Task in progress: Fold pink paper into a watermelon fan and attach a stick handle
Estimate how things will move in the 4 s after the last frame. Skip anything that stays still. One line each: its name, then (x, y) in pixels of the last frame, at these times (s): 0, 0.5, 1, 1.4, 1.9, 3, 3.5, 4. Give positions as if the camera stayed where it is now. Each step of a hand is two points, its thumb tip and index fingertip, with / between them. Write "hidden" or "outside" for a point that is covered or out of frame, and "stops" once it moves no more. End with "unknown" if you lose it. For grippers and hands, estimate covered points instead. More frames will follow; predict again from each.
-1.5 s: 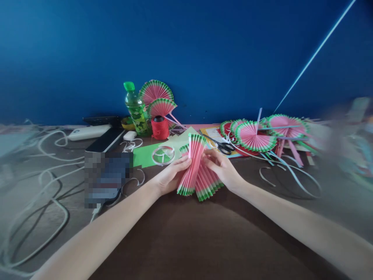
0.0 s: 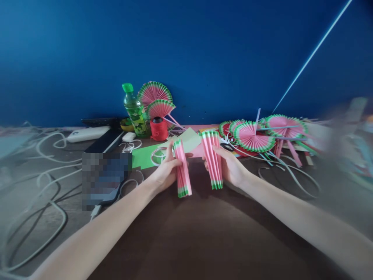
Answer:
pleated pink paper with green edges: (213, 160) (211, 165) (210, 168) (210, 169) stops
pleated pink paper with green edges: (182, 168) (185, 171) (185, 175) (188, 177) (192, 180) (193, 181) stops
left hand: (185, 165)/(183, 143) (186, 167)/(183, 156) (187, 153)/(186, 160) (189, 153)/(188, 160) (191, 154)/(191, 162) (194, 156)/(192, 165) (195, 159)/(194, 162) (195, 163)/(191, 167)
right hand: (212, 147)/(207, 150) (204, 159)/(203, 153) (204, 160)/(203, 157) (204, 161)/(202, 159) (203, 163)/(203, 158) (201, 165)/(201, 159) stops

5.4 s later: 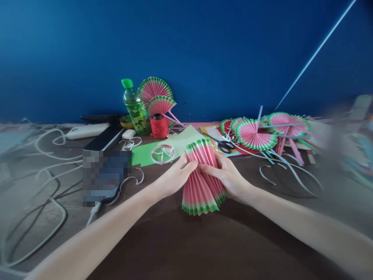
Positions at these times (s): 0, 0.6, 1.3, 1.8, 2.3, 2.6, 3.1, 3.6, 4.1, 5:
pleated pink paper with green edges: (210, 170) (209, 171) (209, 171) (209, 172) (209, 172) (209, 173) (208, 171) (206, 171) (202, 171) (199, 171)
pleated pink paper with green edges: (196, 182) (196, 181) (194, 181) (195, 181) (195, 180) (195, 179) (194, 178) (192, 176) (192, 174) (195, 172)
left hand: (197, 161)/(199, 160) (197, 164)/(199, 156) (197, 169)/(195, 154) (198, 169)/(195, 154) (200, 167)/(194, 157) (202, 166)/(195, 157) (202, 166)/(195, 153) (199, 164)/(192, 156) (200, 162)/(195, 155) (206, 176)/(204, 158)
right hand: (200, 167)/(198, 159) (200, 164)/(198, 159) (199, 164)/(197, 158) (199, 165)/(198, 158) (199, 164)/(197, 158) (199, 163)/(198, 158) (201, 162)/(197, 156) (203, 161)/(200, 167) (199, 162)/(211, 172) (198, 166)/(192, 166)

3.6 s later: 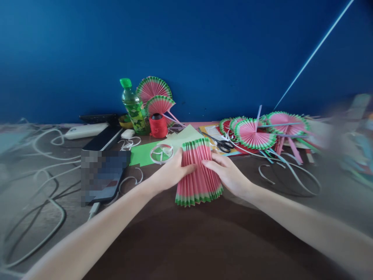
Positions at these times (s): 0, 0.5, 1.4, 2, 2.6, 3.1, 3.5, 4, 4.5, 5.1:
pleated pink paper with green edges: (205, 170) (201, 170) (198, 170) (195, 174) (194, 182) (196, 184) (200, 176) (205, 165) (197, 158) (200, 170)
pleated pink paper with green edges: (191, 175) (191, 173) (194, 171) (193, 175) (193, 183) (195, 184) (200, 176) (205, 166) (198, 160) (201, 175)
left hand: (198, 163)/(191, 155) (199, 161)/(194, 154) (205, 175)/(203, 157) (199, 183)/(205, 157) (195, 191)/(209, 176) (204, 186)/(210, 174) (211, 177)/(214, 182) (208, 176)/(212, 180) (191, 168)/(187, 166) (192, 172)/(191, 163)
right hand: (202, 160)/(199, 166) (198, 162)/(210, 172) (197, 165)/(191, 166) (197, 168)/(199, 169) (206, 160)/(198, 154) (208, 154)/(204, 155) (210, 150)/(212, 151) (217, 141)/(218, 143) (215, 152)/(211, 147) (215, 159)/(219, 165)

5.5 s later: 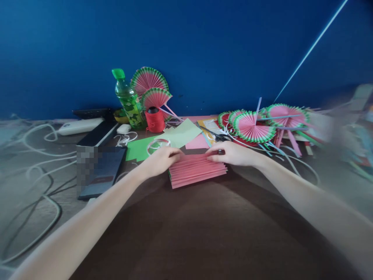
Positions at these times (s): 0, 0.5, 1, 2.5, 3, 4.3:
pleated pink paper with green edges: (197, 168) (198, 169) (199, 174) (198, 158) (191, 177) (195, 172)
pleated pink paper with green edges: (198, 173) (198, 175) (199, 181) (198, 161) (190, 165) (192, 159)
left hand: (183, 155)/(185, 161) (185, 158)/(186, 158) (188, 167)/(187, 168) (179, 151)/(182, 151) (181, 200)/(184, 201) (182, 181)/(184, 181)
right hand: (207, 158)/(204, 157) (210, 157)/(209, 156) (213, 167)/(214, 167) (215, 150)/(209, 153) (216, 195)/(213, 199) (214, 181)/(209, 182)

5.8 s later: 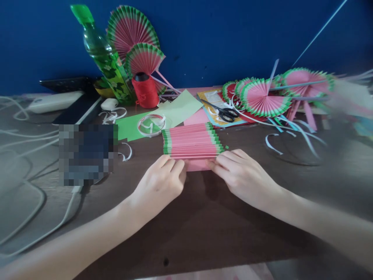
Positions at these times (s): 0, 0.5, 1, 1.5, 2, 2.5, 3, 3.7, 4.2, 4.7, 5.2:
left hand: (180, 170)/(178, 175) (175, 172)/(183, 169) (177, 168)/(174, 173) (171, 162)/(172, 164) (173, 161)/(173, 164) (173, 162)/(172, 165) (174, 163)/(171, 166) (180, 177)/(183, 177) (174, 180)/(190, 170) (171, 179)/(188, 167) (186, 166)/(184, 158)
right hand: (220, 168)/(215, 171) (219, 167)/(207, 165) (221, 165)/(216, 169) (219, 160)/(219, 165) (219, 163)/(221, 167) (220, 161)/(224, 167) (220, 162)/(226, 167) (219, 167)/(195, 167) (219, 176)/(202, 169) (234, 175)/(211, 172) (205, 155)/(204, 144)

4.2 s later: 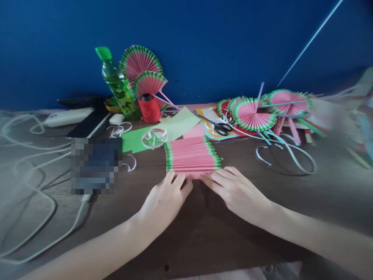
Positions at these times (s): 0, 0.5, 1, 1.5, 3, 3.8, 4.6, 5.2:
pleated pink paper with green edges: (192, 161) (192, 161) (196, 163) (190, 167) (191, 172) (188, 167) (189, 172) (190, 175)
left hand: (175, 189)/(189, 180) (172, 188)/(188, 177) (186, 177)/(184, 169) (187, 150)/(184, 135) (187, 156)/(188, 147) (185, 156)/(187, 145) stops
right hand: (216, 185)/(200, 179) (228, 184)/(208, 182) (202, 167)/(202, 157) (202, 191)/(186, 159) (206, 189)/(188, 164) (198, 180)/(195, 175) (204, 189)/(208, 192) (206, 185)/(207, 192)

